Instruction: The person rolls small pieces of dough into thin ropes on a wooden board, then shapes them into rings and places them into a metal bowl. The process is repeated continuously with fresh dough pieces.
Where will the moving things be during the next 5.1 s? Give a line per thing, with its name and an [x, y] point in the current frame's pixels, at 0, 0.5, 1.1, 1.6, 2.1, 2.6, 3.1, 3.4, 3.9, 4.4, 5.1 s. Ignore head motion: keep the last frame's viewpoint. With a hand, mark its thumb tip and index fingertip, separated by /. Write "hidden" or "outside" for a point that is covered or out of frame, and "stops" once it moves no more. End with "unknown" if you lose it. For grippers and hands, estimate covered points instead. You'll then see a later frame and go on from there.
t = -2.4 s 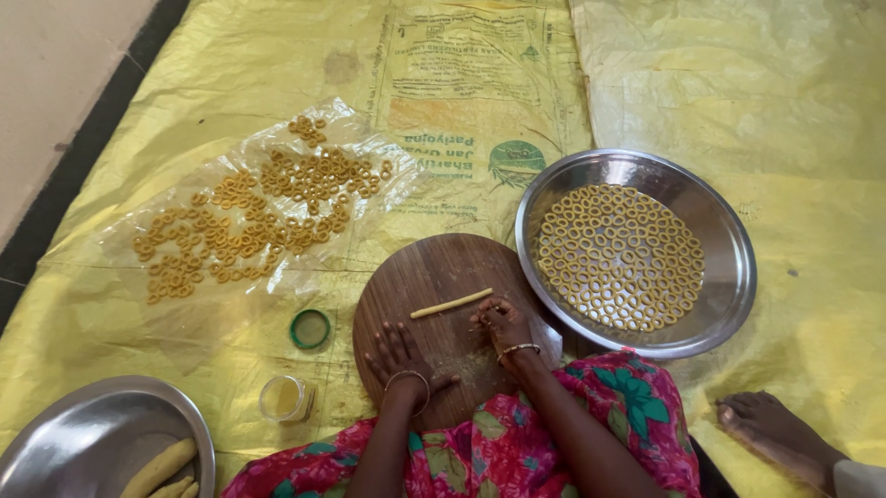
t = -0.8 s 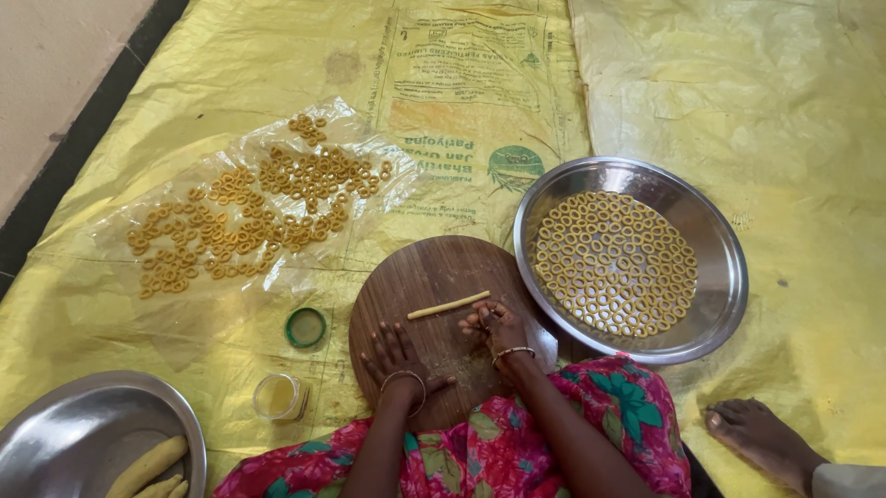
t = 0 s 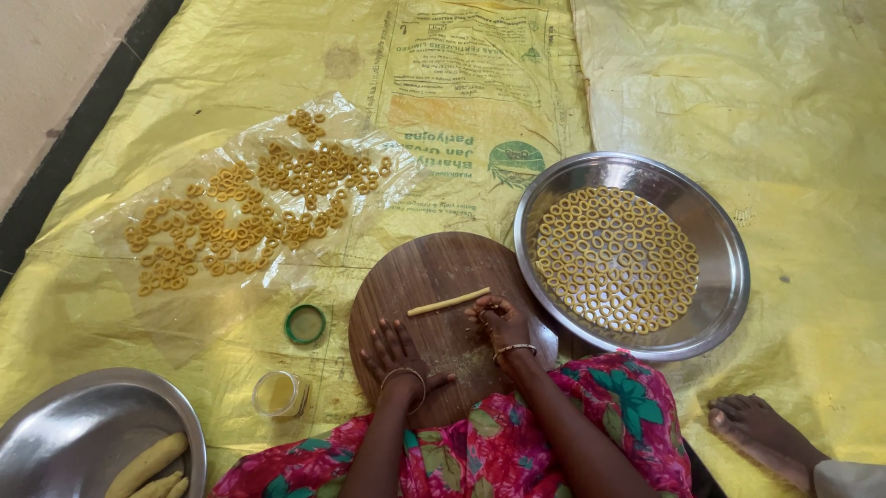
right hand: [479, 309]/[480, 304] [479, 308]/[480, 305] [478, 311]/[479, 306] [494, 291]/[467, 296] [482, 298]/[469, 294] [490, 293]/[478, 302] [487, 294]/[476, 295] [518, 283]/[515, 310] [486, 296]/[479, 285] [516, 286]/[504, 306] [492, 287]/[482, 299]

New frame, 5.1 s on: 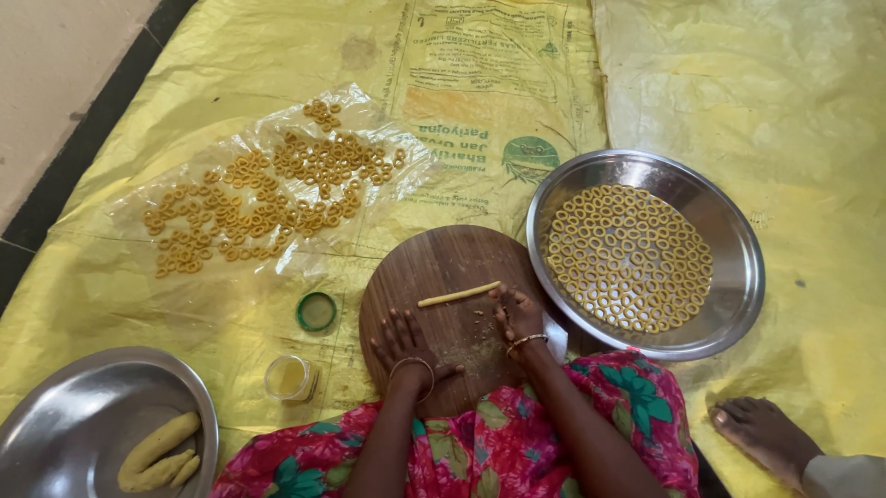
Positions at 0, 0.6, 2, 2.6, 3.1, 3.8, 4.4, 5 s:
left hand: [464, 371]/[404, 312] [464, 374]/[404, 314] [488, 330]/[492, 344] [509, 340]/[494, 312] [487, 319]/[492, 317] [493, 329]/[489, 314] [473, 315]/[484, 317] [467, 327]/[463, 318]
right hand: [503, 285]/[493, 297] [541, 280]/[501, 274] [543, 282]/[495, 262] [529, 281]/[486, 265] [502, 298]/[480, 271] [503, 295]/[480, 271] [518, 289]/[475, 276] [497, 302]/[479, 284]

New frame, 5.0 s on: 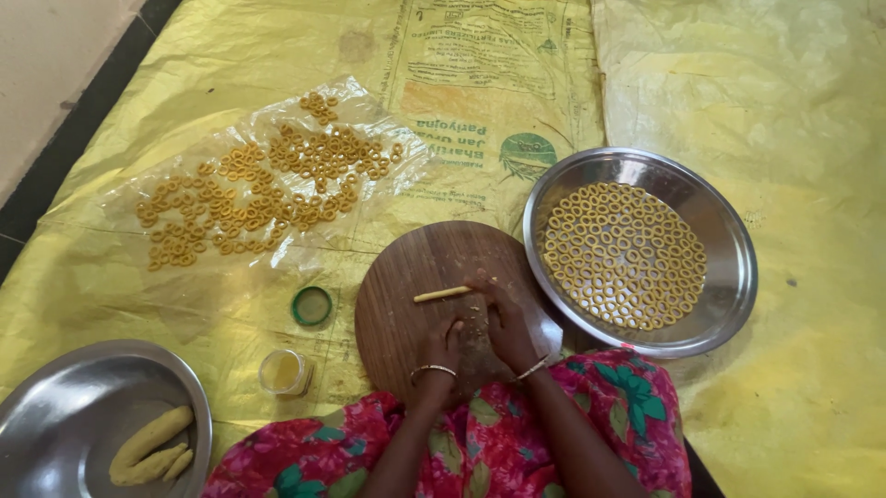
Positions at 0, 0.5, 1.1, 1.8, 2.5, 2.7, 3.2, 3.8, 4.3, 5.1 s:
left hand: [461, 322]/[458, 314] [449, 359]/[437, 330] [444, 349]/[430, 327] [455, 350]/[440, 323] [454, 360]/[432, 334] [459, 366]/[431, 333] [458, 373]/[429, 330] [450, 365]/[428, 332] [462, 387]/[480, 346] [496, 428]/[498, 424]
right hand: [490, 298]/[472, 280] [513, 294]/[501, 278] [537, 286]/[534, 301] [473, 303]/[471, 306] [473, 296]/[464, 272] [503, 283]/[492, 274] [488, 292]/[482, 298] [485, 350]/[493, 324] [484, 336]/[489, 319] [487, 354]/[483, 317]

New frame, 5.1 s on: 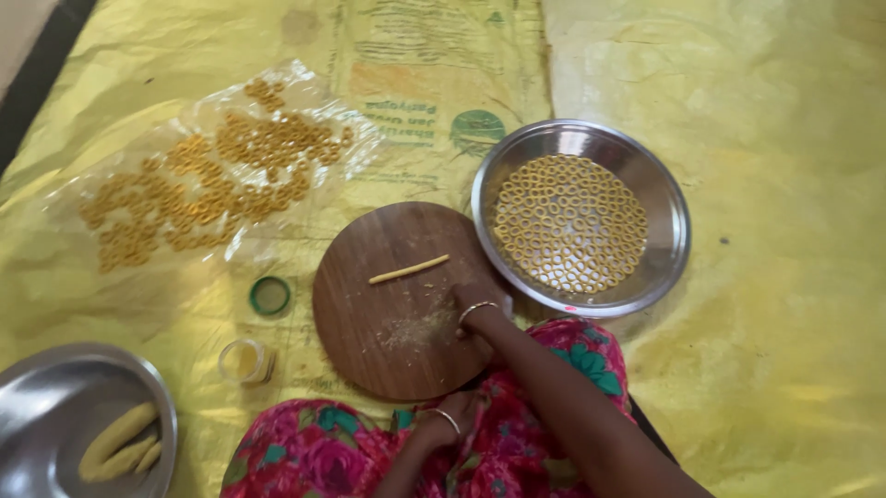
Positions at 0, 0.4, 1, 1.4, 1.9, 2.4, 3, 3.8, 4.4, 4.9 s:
thin yellow dough rope: [408, 270] [408, 270] [408, 270] [408, 270] [408, 270] [408, 270] [408, 270] [408, 270] [408, 270] [433, 304]
left hand: [476, 403]/[478, 399] [452, 417]/[454, 401] [403, 313]/[415, 326] [397, 308]/[397, 324] [432, 318]/[381, 289] [443, 307]/[380, 293] [458, 324]/[424, 293] [461, 349]/[451, 306] [429, 364]/[359, 317] [428, 364]/[361, 316]
right hand: [464, 334]/[458, 299] [476, 337]/[472, 317] [474, 339]/[472, 305] [470, 342]/[468, 307] [469, 341]/[468, 306] [466, 338]/[467, 302] [466, 334]/[465, 300] [461, 336]/[462, 300] [456, 282]/[453, 274] [416, 351]/[408, 307]

